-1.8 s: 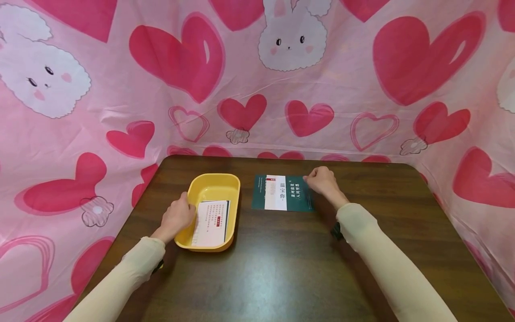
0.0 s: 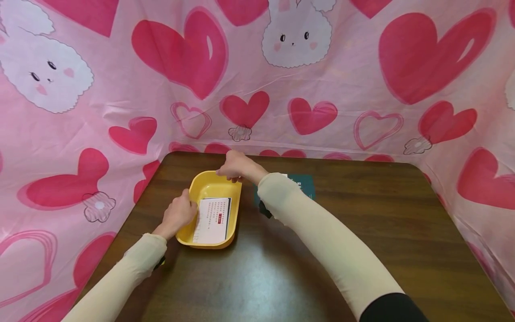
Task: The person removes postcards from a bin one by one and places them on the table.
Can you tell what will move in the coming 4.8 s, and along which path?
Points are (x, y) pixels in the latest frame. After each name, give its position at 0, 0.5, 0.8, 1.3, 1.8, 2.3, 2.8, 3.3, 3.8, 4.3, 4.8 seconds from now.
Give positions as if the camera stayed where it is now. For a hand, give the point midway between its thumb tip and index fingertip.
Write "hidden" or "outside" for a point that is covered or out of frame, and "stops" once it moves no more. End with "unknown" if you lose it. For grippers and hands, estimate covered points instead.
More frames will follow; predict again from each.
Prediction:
pale pink postcard with red label: (212, 221) (212, 221) (212, 221) (212, 221) (209, 223) (206, 222) (204, 221) (205, 218) (211, 214) (213, 211) (216, 205)
right hand: (220, 175) (210, 196) (210, 199) (215, 199) (215, 205) (210, 212) (213, 200) (218, 196) (221, 199) (219, 205) (225, 202)

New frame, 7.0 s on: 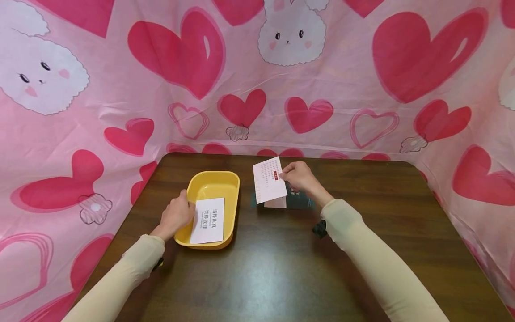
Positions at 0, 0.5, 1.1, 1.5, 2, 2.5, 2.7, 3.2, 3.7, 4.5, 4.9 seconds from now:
pale pink postcard with red label: (270, 181) (283, 180) (301, 182) (308, 184) (312, 188) stops
right hand: (281, 176) (297, 177) (314, 181) (322, 184) (325, 188) (326, 193) (327, 193) (327, 193) (327, 193) (327, 194) (327, 186)

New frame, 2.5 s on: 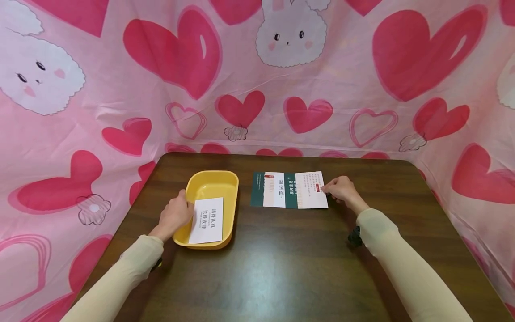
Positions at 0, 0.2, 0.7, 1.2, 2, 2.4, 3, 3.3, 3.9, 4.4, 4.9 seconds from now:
right hand: (325, 192) (326, 192) (327, 193) (327, 193) (326, 193) (327, 185) (299, 163) (273, 158) (229, 174) (211, 190) (198, 206)

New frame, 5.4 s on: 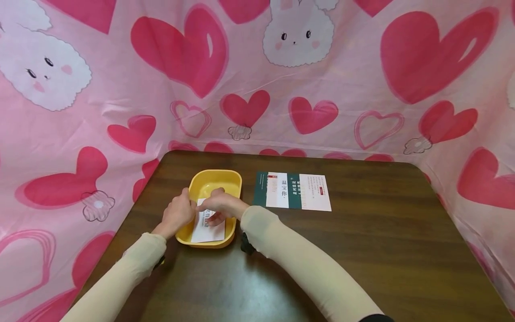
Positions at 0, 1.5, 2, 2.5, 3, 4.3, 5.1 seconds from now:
white postcard with dark lettering: (208, 222) (204, 216) (208, 211) (212, 211) (213, 206) (243, 195) (262, 209)
right hand: (204, 206) (212, 211) (219, 210) (219, 207) (223, 202) (256, 192) (277, 206)

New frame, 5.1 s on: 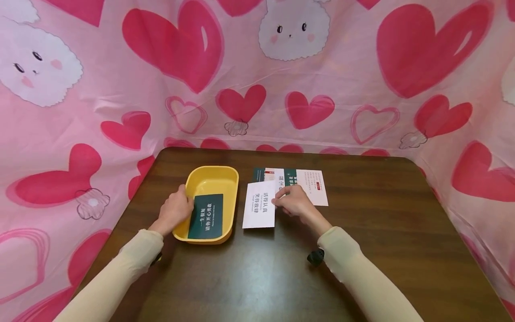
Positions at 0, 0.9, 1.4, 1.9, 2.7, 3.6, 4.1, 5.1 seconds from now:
white postcard with dark lettering: (259, 205) (265, 220) (265, 225) (263, 225) (262, 225) (263, 225) (263, 224) (254, 232)
right hand: (274, 202) (276, 218) (278, 226) (278, 229) (278, 228) (279, 229) (279, 229) (251, 190)

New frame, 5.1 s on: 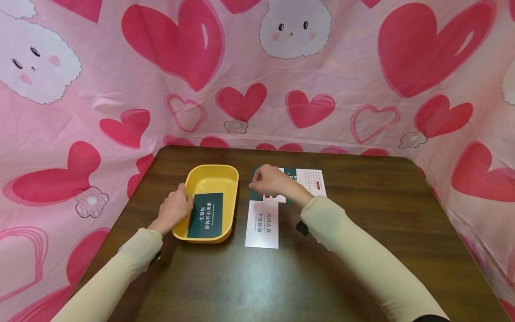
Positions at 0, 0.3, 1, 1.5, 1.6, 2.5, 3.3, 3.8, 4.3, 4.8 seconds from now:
dark green postcard with white lettering: (206, 215) (206, 215) (206, 215) (206, 215) (206, 215) (203, 215) (201, 210) (205, 206) (210, 199) (217, 192)
right hand: (251, 190) (235, 182) (214, 184) (207, 197) (207, 198) (208, 197) (208, 201) (212, 197) (219, 191) (228, 185)

